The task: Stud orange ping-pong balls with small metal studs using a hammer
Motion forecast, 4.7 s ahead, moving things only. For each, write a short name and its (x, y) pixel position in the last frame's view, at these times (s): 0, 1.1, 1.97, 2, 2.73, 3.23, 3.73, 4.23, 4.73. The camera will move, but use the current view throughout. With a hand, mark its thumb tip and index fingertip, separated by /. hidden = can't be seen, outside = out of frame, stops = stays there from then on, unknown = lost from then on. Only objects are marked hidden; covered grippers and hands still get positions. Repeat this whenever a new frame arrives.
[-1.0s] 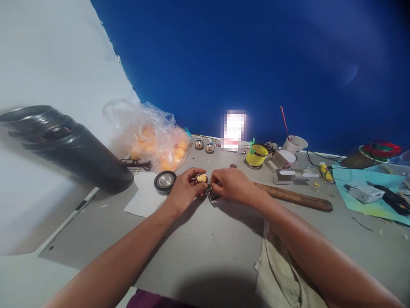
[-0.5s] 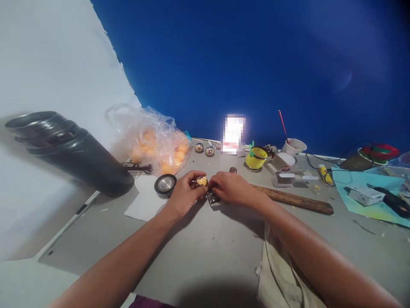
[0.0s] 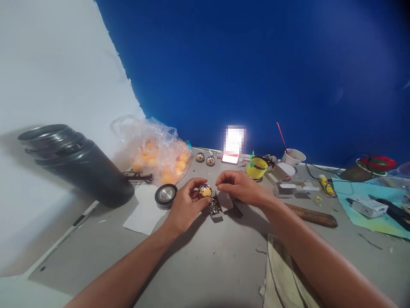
wooden-handled claw hammer: (284, 210) (284, 210) (284, 210) (284, 210) (284, 210) (286, 208) (275, 183) (267, 178) (277, 187)
left hand: (212, 198)/(206, 183) (208, 197)/(209, 184) (205, 194)/(207, 185) (204, 193)/(207, 186) (215, 201)/(211, 189) (210, 191)/(211, 185) (211, 196)/(205, 180) (211, 196)/(210, 190) (217, 202)/(213, 188)
right hand: (219, 188)/(216, 188) (212, 192)/(213, 191) (209, 193)/(211, 192) (209, 194)/(211, 192) (213, 198)/(215, 194) (248, 208)/(248, 195) (246, 175)/(243, 176) (227, 179)/(216, 178) (233, 176)/(230, 178)

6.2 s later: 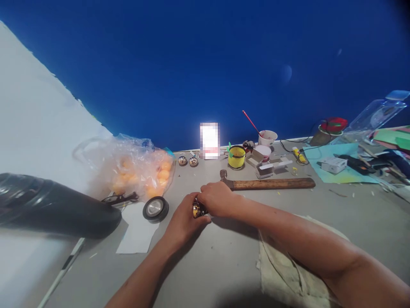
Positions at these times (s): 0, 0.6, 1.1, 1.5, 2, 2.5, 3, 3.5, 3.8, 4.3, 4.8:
orange ping-pong ball with metal studs: (197, 208) (197, 208) (196, 209) (192, 197) (194, 192) (191, 189) (190, 191) stops
left hand: (206, 218)/(204, 200) (206, 217)/(205, 200) (208, 218)/(206, 199) (198, 204)/(197, 189) (199, 194)/(195, 186) (196, 191)/(190, 183) (197, 194)/(191, 186) (198, 196)/(191, 187) (198, 196)/(191, 187) (194, 196)/(188, 186) (198, 199)/(189, 188)
right hand: (204, 208)/(202, 204) (206, 204)/(202, 202) (205, 200)/(205, 203) (202, 197)/(200, 198) (201, 183)/(201, 183) (196, 187)/(197, 187) (194, 190)/(196, 189) (195, 192)/(196, 190) stops

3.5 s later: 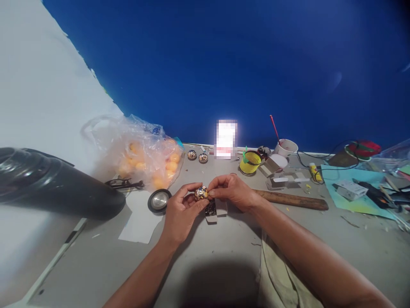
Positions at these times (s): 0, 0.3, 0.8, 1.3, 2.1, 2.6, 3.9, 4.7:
orange ping-pong ball with metal studs: (201, 193) (201, 194) (200, 194) (201, 196) (200, 196) (204, 201) (206, 204) (203, 201)
left hand: (209, 199)/(201, 187) (209, 200)/(201, 187) (204, 198)/(199, 188) (209, 204)/(201, 189) (209, 203)/(199, 189) (210, 204)/(210, 195) (212, 206)/(213, 195) (211, 204)/(211, 191)
right hand: (207, 196)/(207, 193) (207, 196)/(208, 193) (207, 196)/(208, 194) (208, 200)/(209, 195) (206, 199)/(207, 198) (210, 204)/(213, 202) (213, 203)/(217, 206) (213, 199)/(213, 204)

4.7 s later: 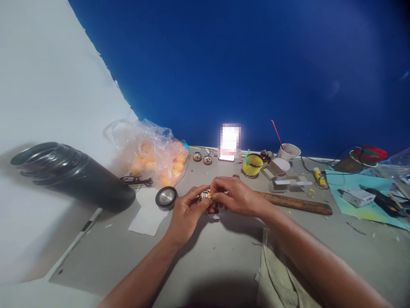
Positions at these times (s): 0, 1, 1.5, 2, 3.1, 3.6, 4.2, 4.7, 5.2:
wooden-handled claw hammer: (281, 201) (281, 201) (282, 201) hidden (271, 189) (271, 179) (287, 190) (290, 192) (285, 197)
left hand: (213, 198)/(214, 187) (217, 204)/(219, 189) (208, 199)/(215, 191) (206, 192)/(210, 185) (217, 203)/(213, 193) (215, 202)/(205, 188) (204, 197)/(197, 181) (205, 198)/(203, 186) (207, 198)/(201, 184)
right hand: (215, 195)/(215, 199) (213, 199)/(214, 192) (247, 199)/(249, 189) unknown

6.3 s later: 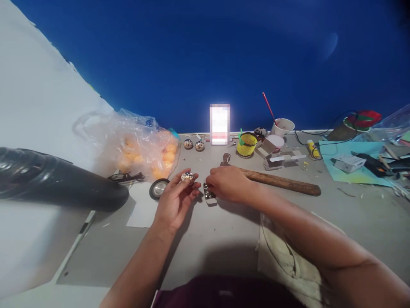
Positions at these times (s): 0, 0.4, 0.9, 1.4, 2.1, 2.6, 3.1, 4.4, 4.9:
orange ping-pong ball with metal studs: (188, 178) (189, 180) (186, 178) (188, 181) (187, 181) (189, 182) (190, 181) (188, 191) (190, 198)
left hand: (192, 179)/(190, 170) (193, 180)/(191, 174) (192, 179)/(190, 173) (195, 184)/(190, 173) (195, 185)/(189, 171) (197, 186)/(192, 171) (199, 188)/(194, 171) (202, 187)/(200, 191) (202, 183)/(198, 192)
right hand: (211, 184)/(213, 185) (209, 190)/(211, 191) (208, 191)/(210, 193) (208, 192)/(209, 193) (206, 191)/(208, 191) (209, 192)/(207, 193) (205, 192)/(207, 193) (203, 181)/(199, 185) (203, 181)/(198, 186)

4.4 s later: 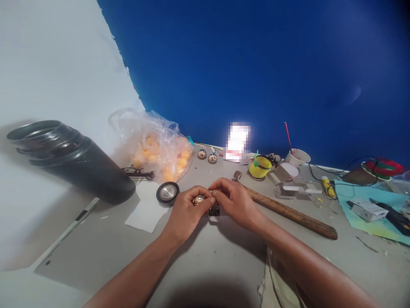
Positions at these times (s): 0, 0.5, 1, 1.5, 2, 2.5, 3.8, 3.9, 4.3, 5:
orange ping-pong ball with metal studs: (200, 200) (201, 208) (202, 206) (203, 196) (205, 188) (205, 187) (205, 191) stops
left hand: (215, 199)/(212, 203) (216, 195)/(210, 204) (213, 193)/(208, 202) (203, 188)/(209, 184) (208, 189)/(207, 180) (210, 191)/(205, 180) (211, 196)/(206, 184) stops
right hand: (216, 194)/(211, 196) (216, 193)/(210, 197) (209, 197)/(210, 197) (211, 191)/(216, 193) (215, 189)/(216, 191) (216, 187)/(217, 190) (212, 190)/(215, 194) (212, 190)/(215, 194) (212, 190)/(215, 194) (213, 194)/(216, 197)

